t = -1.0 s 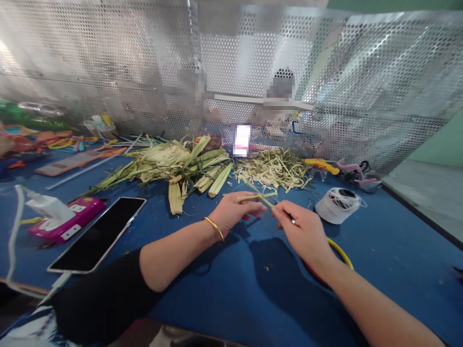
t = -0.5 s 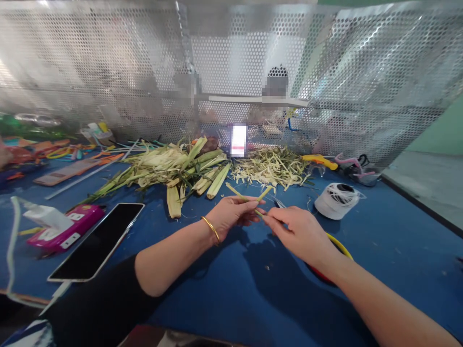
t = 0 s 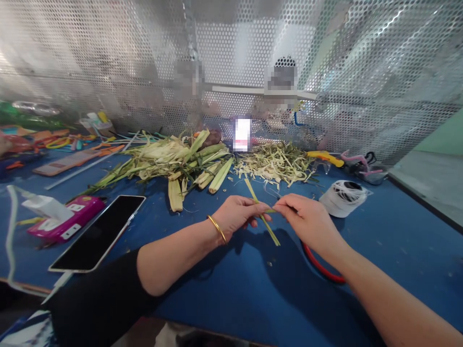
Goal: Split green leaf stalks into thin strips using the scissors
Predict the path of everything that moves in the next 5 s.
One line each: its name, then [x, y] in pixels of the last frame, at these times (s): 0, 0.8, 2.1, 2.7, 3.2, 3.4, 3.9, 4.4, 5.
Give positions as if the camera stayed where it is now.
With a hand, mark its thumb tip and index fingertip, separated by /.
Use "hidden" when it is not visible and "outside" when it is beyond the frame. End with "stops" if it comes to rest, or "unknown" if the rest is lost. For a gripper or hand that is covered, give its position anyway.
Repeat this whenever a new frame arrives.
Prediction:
woven cross of thin green leaf strips: [263, 212] [268, 223] [265, 204] [266, 204] [257, 204] [258, 204] [273, 209] [265, 205] [263, 202]
left hand: [272, 207]/[271, 217] [270, 219]/[268, 232] [276, 208]/[272, 210] [274, 209]/[274, 210] [259, 200]/[257, 198] [263, 201]/[258, 199] [277, 214]/[275, 212] [269, 206]/[268, 209] [269, 205]/[266, 211]
right hand: [274, 206]/[275, 216] [280, 202]/[280, 206] [258, 227]/[251, 227] [269, 208]/[269, 214] [269, 213]/[260, 203] [270, 215]/[257, 216] [273, 203]/[277, 214] [278, 198]/[276, 201] [272, 210]/[270, 215]

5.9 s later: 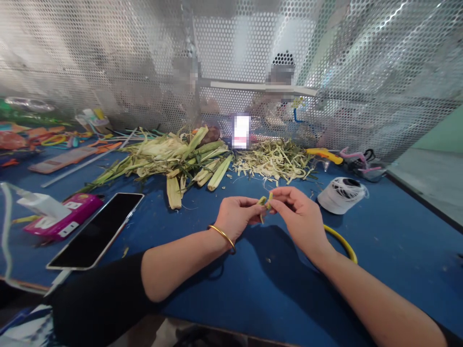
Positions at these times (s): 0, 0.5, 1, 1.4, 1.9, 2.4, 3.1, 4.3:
woven cross of thin green leaf strips: [265, 202] [266, 205] [268, 209] [269, 218] [277, 226] [275, 228] [270, 222] [260, 203]
left hand: [274, 203]/[267, 206] [272, 209]/[268, 208] [269, 216]/[269, 216] [267, 221]/[269, 229] [272, 232]/[274, 237] [294, 234]/[270, 240] [274, 225]/[278, 231] [271, 207]/[266, 212]
right hand: [270, 200]/[269, 199] [272, 207]/[272, 213] [272, 209]/[274, 213] [269, 210]/[271, 215] [270, 211]/[276, 217] [267, 207]/[271, 216] [268, 204]/[272, 213] [268, 215]/[262, 216]

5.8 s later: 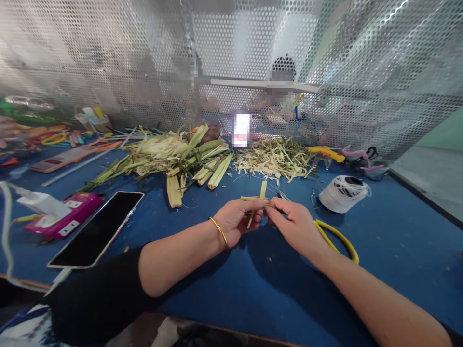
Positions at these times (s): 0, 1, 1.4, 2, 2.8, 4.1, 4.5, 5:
woven cross of thin green leaf strips: [259, 200] [264, 210] [265, 217] [272, 228] [273, 216] [260, 196] [262, 200] [258, 206]
left hand: [269, 202]/[267, 204] [281, 211]/[273, 218] [275, 222]/[274, 227] [282, 229]/[280, 239] [286, 220]/[271, 230] [259, 186]/[269, 195] [272, 201]/[267, 207] [268, 192]/[267, 211]
right hand: [265, 208]/[269, 222] [268, 199]/[273, 211] [270, 202]/[266, 204] [271, 204]/[273, 211] [270, 198]/[275, 210] [277, 194]/[278, 203] [263, 212]/[269, 227] [268, 194]/[268, 205]

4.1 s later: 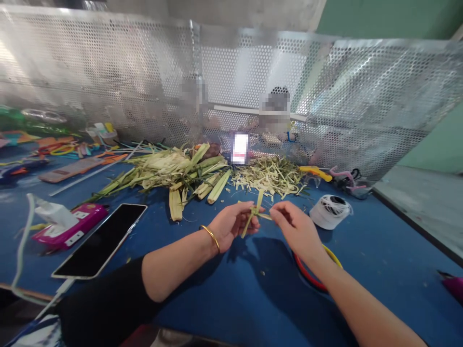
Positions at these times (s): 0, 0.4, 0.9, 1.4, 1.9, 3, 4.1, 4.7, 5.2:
woven cross of thin green leaf strips: [255, 212] [257, 216] [253, 223] [259, 240] [259, 223] [255, 220] [265, 213] [265, 208] [262, 212]
left hand: [255, 203]/[264, 211] [266, 217]/[262, 222] [263, 208]/[262, 226] [269, 241]/[266, 250] [267, 212]/[270, 229] [269, 215]/[263, 223] [267, 218]/[275, 216] [263, 216]/[262, 215] [208, 187]/[202, 190]
right hand: [271, 211]/[272, 219] [259, 227]/[264, 241] [263, 210]/[263, 221] [263, 222]/[259, 224] [281, 201]/[267, 208] [269, 223]/[268, 233] [269, 216]/[269, 230] [268, 216]/[266, 223] [266, 222]/[265, 221]

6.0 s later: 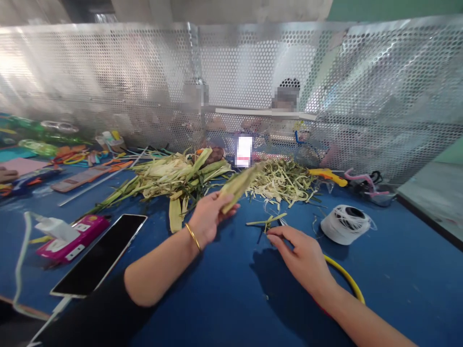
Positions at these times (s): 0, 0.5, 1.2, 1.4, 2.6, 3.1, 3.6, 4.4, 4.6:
scissors with red and yellow handles: [320, 259] [320, 259] [320, 259] [320, 259] [320, 259] [320, 259] [320, 259] [309, 261] [313, 256]
wide layered corn husk: [239, 186] [274, 234] [283, 229] [281, 230] [380, 241] stops
single pale green husk leaf: hidden hidden [251, 218] [249, 217] [253, 215] [264, 229] [269, 233] [253, 205] [260, 198]
left hand: [231, 196]/[231, 195] [270, 233]/[264, 235] [248, 220]/[251, 220] [246, 217]/[247, 218] [252, 213]/[251, 218] [265, 226]/[259, 234] [272, 240]/[266, 249] [254, 203]/[249, 213] [257, 198]/[252, 208]
right hand: [269, 235]/[266, 236] [270, 239]/[264, 233] [282, 230]/[281, 224] [280, 229]/[280, 227] [360, 195]/[367, 202] [259, 222]/[263, 229] [270, 222]/[270, 221] [328, 278]/[313, 254] [329, 273]/[314, 243]

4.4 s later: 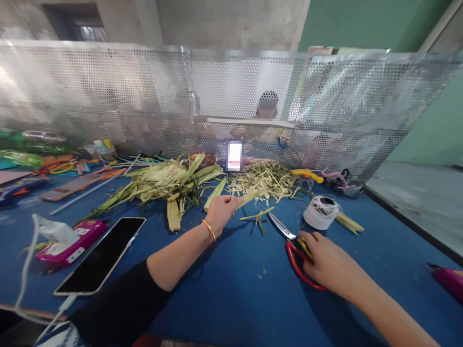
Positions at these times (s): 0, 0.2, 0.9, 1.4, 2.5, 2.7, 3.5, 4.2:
scissors with red and yellow handles: [294, 244] [297, 240] [289, 207] [285, 202] [282, 248] stops
single pale green husk leaf: [245, 200] [250, 193] [252, 184] [250, 183] [249, 226] [253, 217] [260, 236] [252, 242]
left hand: [246, 198]/[242, 207] [248, 193]/[244, 203] [246, 183]/[247, 192] [250, 180]/[249, 189] [247, 202]/[243, 220] [238, 196]/[241, 212] [258, 232]/[259, 229] [254, 220]/[255, 228]
right hand: [310, 258]/[298, 240] [312, 254]/[299, 232] [279, 207]/[277, 209] [275, 199]/[277, 204] [257, 231]/[261, 242] [258, 226]/[261, 237] [261, 214]/[263, 221] [254, 223]/[259, 227]

